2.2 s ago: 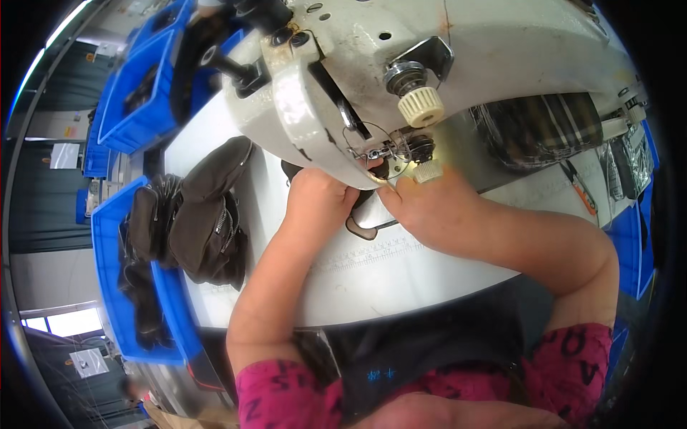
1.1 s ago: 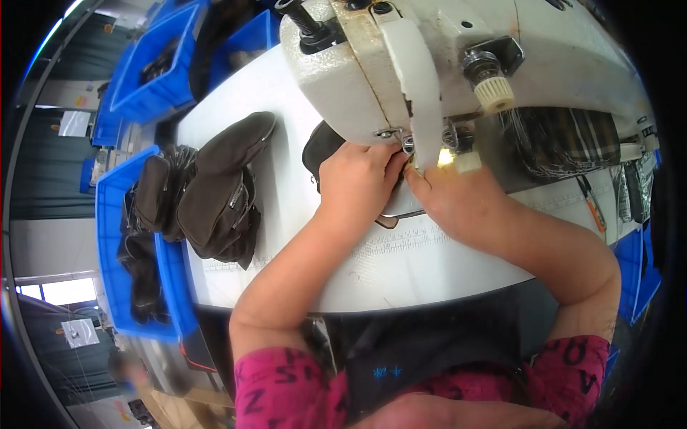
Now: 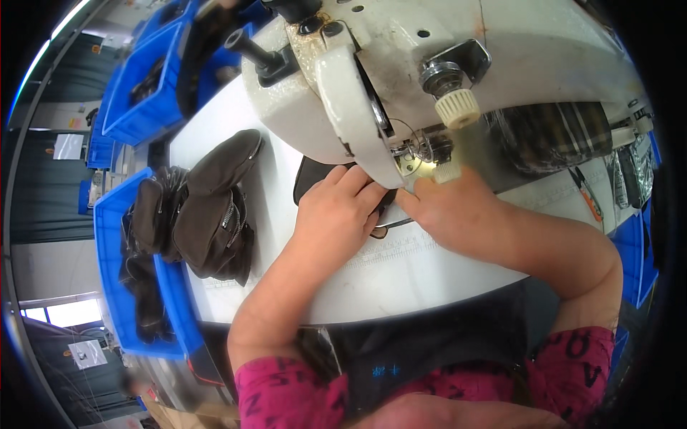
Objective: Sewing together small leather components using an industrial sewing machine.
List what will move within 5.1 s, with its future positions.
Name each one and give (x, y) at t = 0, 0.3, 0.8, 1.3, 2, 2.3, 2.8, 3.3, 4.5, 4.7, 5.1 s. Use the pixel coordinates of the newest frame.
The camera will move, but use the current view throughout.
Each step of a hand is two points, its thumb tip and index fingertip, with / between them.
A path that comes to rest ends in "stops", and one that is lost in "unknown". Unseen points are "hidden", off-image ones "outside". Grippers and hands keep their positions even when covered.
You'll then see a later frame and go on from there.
dark leather zippered pouch: (337, 184) (339, 189) (338, 187) (343, 189) (349, 183) (352, 179) (350, 176) (352, 177) (341, 193) stops
left hand: (368, 211)/(390, 176) (381, 216)/(385, 192) (388, 184)/(390, 163) (386, 180)/(388, 160) (360, 182)/(359, 155) (369, 180)/(363, 158) (365, 158)/(368, 151) (379, 174)/(377, 154) (385, 218)/(399, 190) (387, 210)/(398, 180) (382, 205)/(389, 185)
right hand: (426, 211)/(421, 202) (426, 221)/(411, 202) (426, 218)/(413, 195) (428, 214)/(415, 194) (411, 218)/(401, 200) (411, 199)/(399, 186) (405, 203)/(401, 199) (405, 225)/(404, 219) (423, 242)/(418, 221) (421, 237)/(414, 214) (420, 236)/(408, 210)

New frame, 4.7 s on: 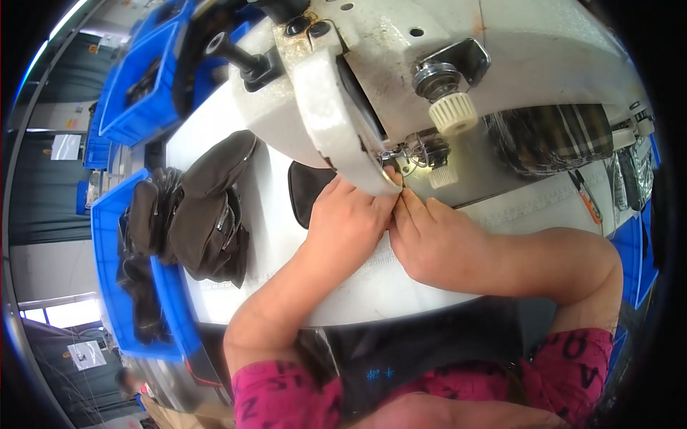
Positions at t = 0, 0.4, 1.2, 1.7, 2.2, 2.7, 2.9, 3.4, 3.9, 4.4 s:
dark leather zippered pouch: (333, 193) (337, 192) (331, 183) (334, 172) (337, 164) (340, 167) (337, 166) (336, 162) (338, 167) (337, 161)
left hand: (383, 211)/(395, 182) (379, 206)/(385, 186) (374, 192)/(389, 172) (378, 187)/(369, 174) (361, 181)/(366, 159) (379, 180)/(382, 157) (379, 178)/(382, 157) (377, 175)/(377, 156) (378, 178)/(377, 158) (382, 177)/(384, 163)
right hand: (417, 239)/(411, 215) (416, 238)/(405, 212) (412, 230)/(409, 212) (419, 183)/(410, 178) (411, 170)/(407, 170) (414, 167)/(403, 160) (409, 170)/(397, 161) (413, 161)/(398, 148) (410, 174)/(401, 166) (412, 167)/(397, 155)

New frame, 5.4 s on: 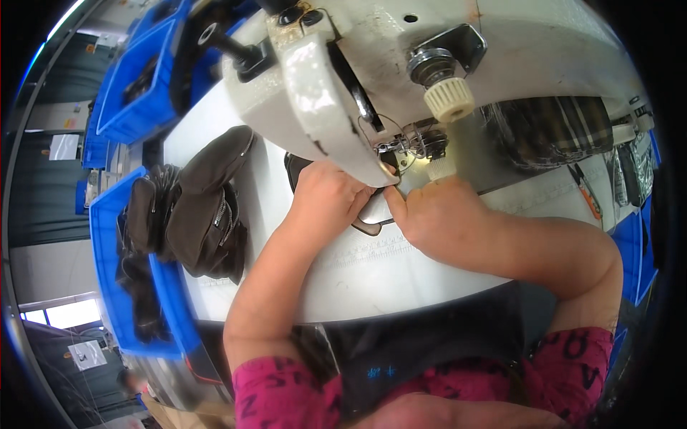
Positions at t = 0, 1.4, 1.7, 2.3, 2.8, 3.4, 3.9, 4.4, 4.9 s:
dark leather zippered pouch: (331, 174) (322, 169) (322, 168) (330, 172) (340, 184) stops
left hand: (375, 183)/(379, 169) (367, 167)/(375, 155) (373, 163)/(377, 152) (367, 181)/(363, 161) (367, 215)/(373, 173) (371, 199)/(391, 170) (359, 200)/(375, 179) (361, 199)/(374, 174) (369, 202)/(377, 172)
right hand: (419, 219)/(405, 193) (416, 205)/(389, 174) (417, 198)/(390, 170) (415, 197)/(394, 171) (413, 209)/(396, 186) (419, 211)/(399, 194) (409, 204)/(393, 185) stops

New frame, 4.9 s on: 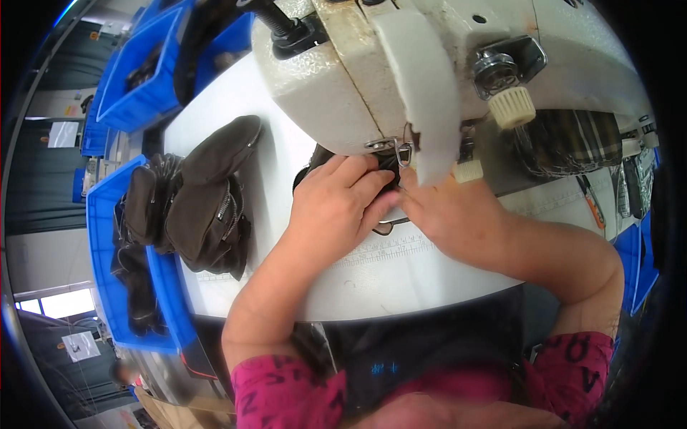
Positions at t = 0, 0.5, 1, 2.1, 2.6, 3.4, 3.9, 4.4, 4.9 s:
dark leather zippered pouch: (348, 180) (349, 187) (365, 197) (366, 194) (373, 203) (373, 192) (360, 190) (360, 191) (363, 186)
left hand: (380, 200)/(390, 170) (380, 177)/(388, 157) (393, 182)/(402, 156) (387, 202)/(388, 173) (391, 178)/(391, 162) (416, 234)/(406, 171) (382, 203)/(396, 178) (380, 211)/(392, 192) (394, 209)/(406, 188)
right hand: (423, 208)/(407, 185) (426, 208)/(412, 189) (439, 199)/(426, 189) (432, 217)/(420, 200) (435, 213)/(427, 199) (437, 198)/(434, 191) (428, 236)/(419, 218) (435, 248)/(418, 219) (440, 245)/(426, 216)

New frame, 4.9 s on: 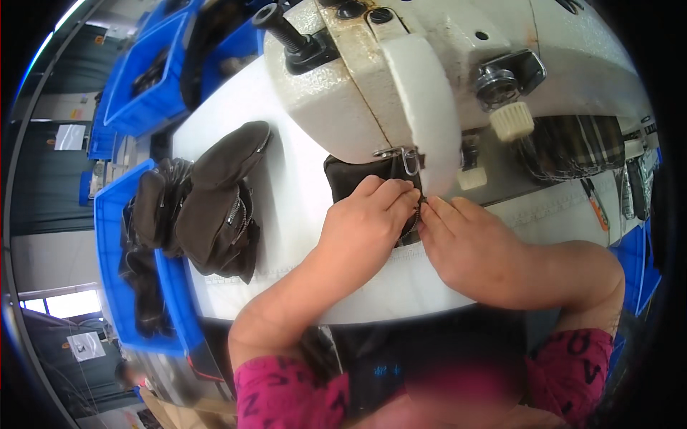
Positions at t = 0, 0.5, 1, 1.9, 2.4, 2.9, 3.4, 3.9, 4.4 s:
left hand: (401, 214)/(412, 194) (397, 191)/(405, 164) (393, 202)/(403, 164) (374, 194)/(375, 183) (374, 219)/(380, 202) (386, 192)/(402, 176) (386, 188)/(395, 172) (391, 206)/(411, 188) (391, 198)/(405, 173)
right hand: (446, 249)/(433, 221) (439, 225)/(429, 202) (434, 223)/(417, 203) (432, 231)/(424, 213) (433, 232)/(421, 211) (429, 229)/(425, 219) (426, 235)/(418, 213) (436, 239)/(430, 217) (427, 231)/(422, 210)

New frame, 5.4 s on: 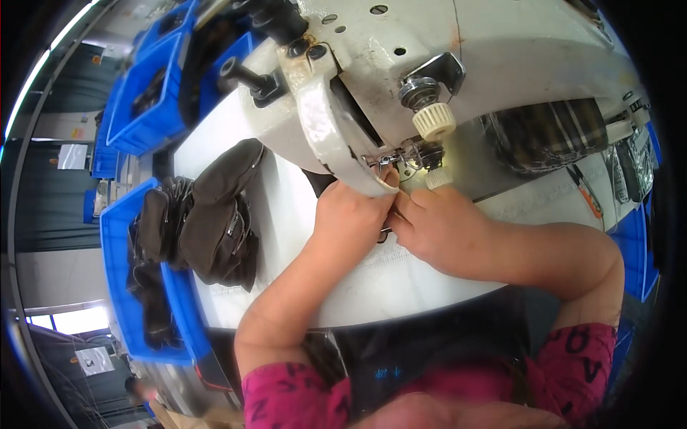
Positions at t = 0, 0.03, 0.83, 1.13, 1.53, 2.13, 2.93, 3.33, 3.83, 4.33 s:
dark leather zippered pouch: (341, 188) (339, 187) (343, 185) (345, 182) (346, 186) (346, 185) (331, 183) (329, 181) (330, 189) (336, 193)
left hand: (379, 204)/(391, 180) (379, 203)/(391, 179) (376, 195)/(384, 182) (374, 190)/(382, 176) (378, 198)/(386, 184) (371, 191)/(387, 177) (378, 187)/(386, 175) (377, 200)/(385, 184) (381, 202)/(392, 178) (390, 197)/(397, 171)
right hand: (415, 234)/(408, 221) (415, 233)/(408, 220) (415, 229)/(404, 212) (413, 230)/(401, 211) (413, 234)/(401, 217) (400, 245)/(394, 213) (410, 228)/(403, 211) (416, 225)/(410, 212) (419, 224)/(415, 214) (423, 220)/(415, 208)

